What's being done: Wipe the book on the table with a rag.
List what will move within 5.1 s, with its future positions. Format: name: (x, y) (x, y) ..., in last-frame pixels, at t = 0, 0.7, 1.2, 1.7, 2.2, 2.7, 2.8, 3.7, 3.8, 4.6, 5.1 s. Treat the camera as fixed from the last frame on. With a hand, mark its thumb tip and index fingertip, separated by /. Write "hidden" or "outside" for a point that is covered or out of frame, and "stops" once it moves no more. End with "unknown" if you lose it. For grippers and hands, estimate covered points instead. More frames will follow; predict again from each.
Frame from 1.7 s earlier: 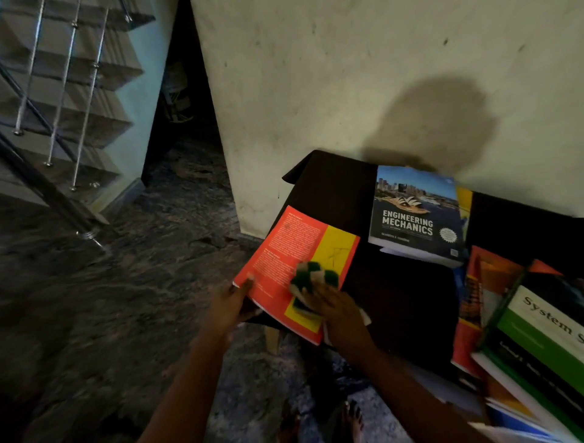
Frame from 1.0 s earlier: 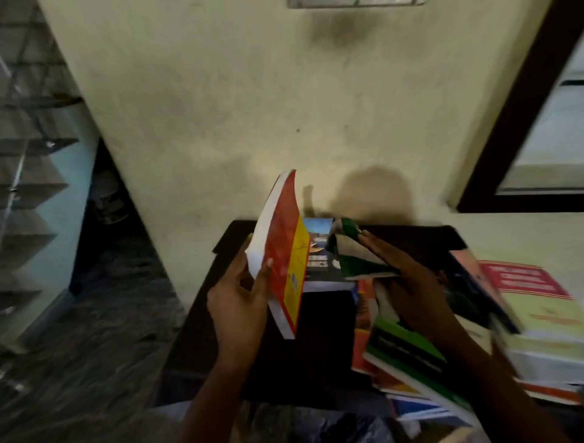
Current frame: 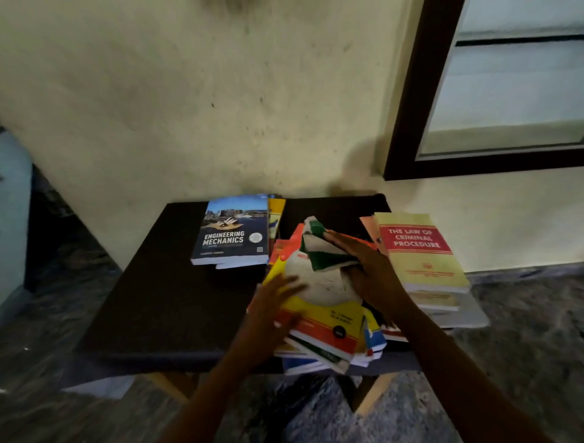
green and white striped rag: (321, 247) (241, 232) (142, 264) (134, 270) (146, 275) (126, 337) (130, 312) (142, 260) (143, 258) (171, 271) (129, 311)
red and yellow Mathematics book: (318, 292) (323, 279) stops
Engineering Mechanics book: (233, 229) (226, 229) (146, 312) (147, 313) (146, 316) (146, 309) (135, 300) (135, 314) (138, 316) (146, 315) (137, 302)
left hand: (303, 314)/(308, 284) (195, 257)/(197, 258) (96, 349)/(98, 349) (83, 356)/(99, 351) (72, 359)/(94, 352) (90, 342)/(92, 342) (79, 322)/(74, 325) (99, 355)/(88, 351) (95, 357)/(98, 360) (117, 368)/(122, 363) (90, 332)/(99, 338)
right hand: (343, 264)/(325, 232) (257, 245)/(239, 218) (162, 271)/(144, 253) (143, 285)/(131, 268) (163, 283)/(150, 265) (144, 344)/(129, 324) (142, 317)/(137, 299) (156, 266)/(144, 243) (156, 265)/(150, 242) (183, 279)/(172, 260) (153, 313)/(135, 293)

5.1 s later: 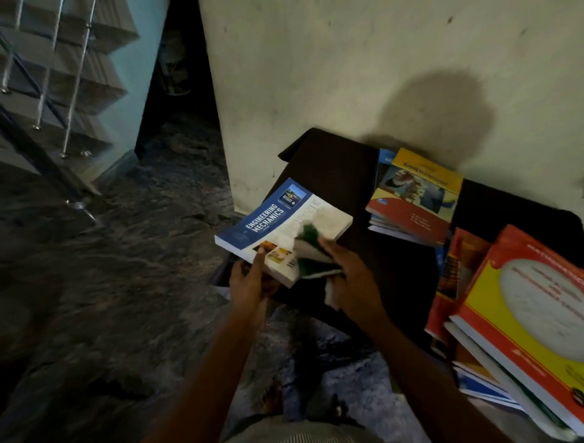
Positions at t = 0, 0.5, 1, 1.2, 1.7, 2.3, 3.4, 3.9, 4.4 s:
green and white striped rag: (313, 253) (486, 204) outside outside outside (479, 224) (270, 245) (333, 218) (301, 286)
Engineering Mechanics book: (283, 230) (337, 183) (529, 278) (523, 293) (523, 314) stops
yellow and red Business Statistics book: (415, 195) (415, 195) (415, 195) (415, 195) (415, 195) (417, 193) (305, 258) (299, 260) (300, 256)
left hand: (260, 252)/(257, 256) (339, 203)/(323, 184) outside (550, 370)/outside (499, 279)/(501, 258) (380, 201)/(373, 206) (244, 291)/(251, 286) (244, 289)/(252, 285) (258, 282)/(254, 278)
right hand: (338, 266)/(324, 236) (514, 227)/(504, 183) outside outside outside (504, 242)/(494, 206) (277, 269)/(268, 251) (345, 238)/(333, 216) (320, 297)/(302, 269)

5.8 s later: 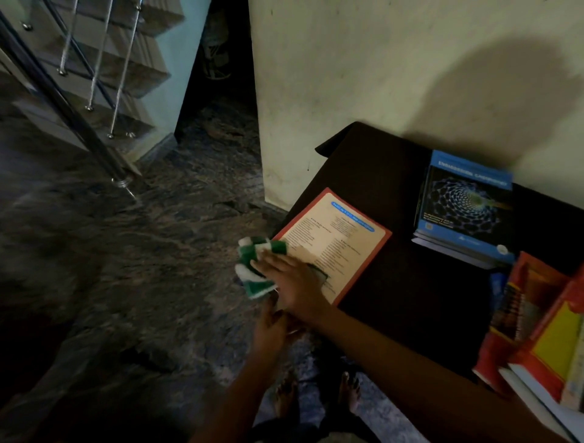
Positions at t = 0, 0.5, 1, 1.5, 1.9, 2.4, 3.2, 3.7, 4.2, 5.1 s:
green and white striped rag: (258, 265) (335, 258) (362, 273) outside outside outside (528, 231) (371, 192) (316, 205) (313, 265)
yellow and red Business Statistics book: (321, 248) (319, 253) (317, 246) outside outside outside outside stops
blue and black Engineering Chemistry book: (466, 205) (466, 205) (466, 205) (466, 205) (466, 205) (466, 205) (449, 203) (329, 233) (327, 236) (328, 230)
left hand: (291, 313)/(288, 294) (288, 292)/(292, 289) (296, 273)/(293, 269) (538, 254)/(556, 211) outside outside (405, 210)/(396, 208) (278, 241)/(282, 240) (263, 247)/(270, 246) (273, 244)/(271, 243)
right hand: (272, 278)/(257, 258) (340, 283)/(329, 260) (389, 295)/(369, 254) outside outside outside (548, 261)/(556, 210) (386, 208)/(376, 177) (320, 231)/(303, 205) (324, 291)/(307, 264)

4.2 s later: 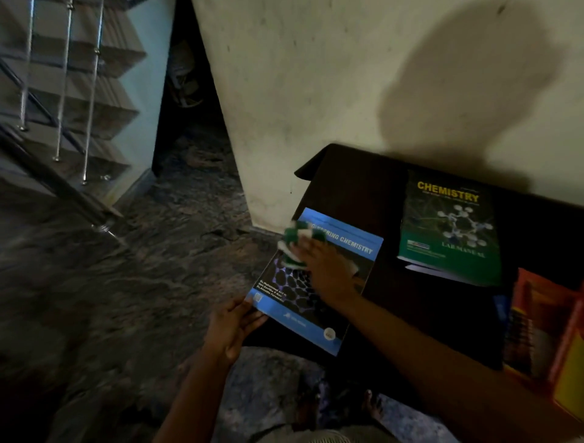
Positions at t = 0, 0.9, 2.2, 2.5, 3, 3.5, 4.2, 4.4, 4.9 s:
green and white striped rag: (301, 245) (305, 317) (329, 213) (265, 259) (326, 254) (387, 251) outside outside outside
blue and black Engineering Chemistry book: (317, 279) (316, 272) (312, 266) (317, 260) (312, 265) (323, 242) outside outside outside
left hand: (250, 300)/(258, 298) (260, 298)/(258, 296) (250, 272)/(252, 271) (248, 276)/(254, 271) (251, 273)/(253, 269) (299, 227)/(300, 240) outside outside (412, 248)/(398, 249)
right hand: (309, 272)/(287, 247) (321, 344)/(299, 317) (338, 224)/(332, 201) (277, 280)/(256, 268) (323, 288)/(313, 260) (415, 268)/(409, 225) outside outside outside

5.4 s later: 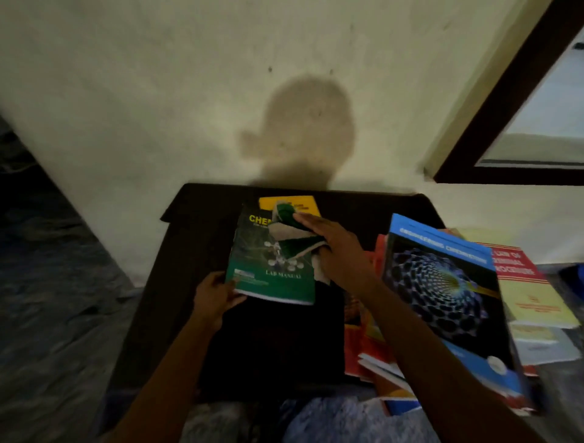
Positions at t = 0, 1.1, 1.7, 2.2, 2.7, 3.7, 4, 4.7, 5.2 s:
green and white striped rag: (292, 234) (240, 257) (202, 312) (231, 261) (195, 251) (173, 327) (182, 327) (486, 228) (532, 297)
green Chemistry lab manual: (272, 256) (207, 317) (190, 298) (161, 306) (165, 310) (173, 302) (167, 302) (434, 238) (456, 294)
left hand: (229, 286)/(226, 279) (140, 355)/(148, 352) (139, 325)/(130, 325) (185, 378)/(191, 354) (106, 354)/(114, 349) (109, 351)/(113, 349) (113, 322)/(118, 323) (410, 245)/(417, 235) (471, 377)/(492, 357)
right hand: (315, 247)/(293, 216) (255, 273)/(236, 253) (221, 320)/(201, 299) (244, 272)/(233, 247) (204, 260)/(199, 231) (196, 363)/(161, 345) (214, 316)/(184, 296) (520, 255)/(501, 203) (555, 306)/(537, 269)

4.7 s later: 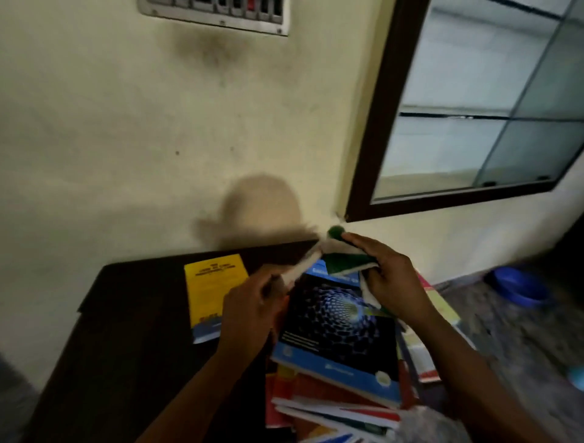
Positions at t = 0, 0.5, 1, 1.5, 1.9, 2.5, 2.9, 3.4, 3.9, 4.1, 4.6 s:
green and white striped rag: (344, 254) (392, 302) (278, 285) (233, 277) (154, 297) (127, 334) (101, 413) (130, 416) (177, 309) (187, 333) (155, 316)
green Chemistry lab manual: (299, 269) (338, 315) (267, 315) stops
yellow and blue Bare Act book: (215, 294) (215, 294) (215, 294) (219, 292) (156, 348) (130, 391) (131, 386) (132, 386) (109, 308) (117, 371) (136, 387)
left hand: (285, 280)/(289, 270) (368, 389)/(380, 365) (186, 329)/(187, 324) (203, 318)/(194, 322) (99, 379)/(106, 371) outside/(69, 439) outside/(67, 436) (71, 442)/(70, 432) (67, 372)/(69, 347) (124, 439)/(136, 414) outside
right hand: (372, 270)/(347, 232) (409, 305)/(389, 278) (303, 291)/(274, 258) (255, 283)/(231, 256) (176, 302)/(150, 279) (137, 360)/(120, 351) (132, 398)/(110, 390) outside/(122, 442) (199, 329)/(176, 303) (207, 347)/(182, 326) (170, 317)/(158, 297)

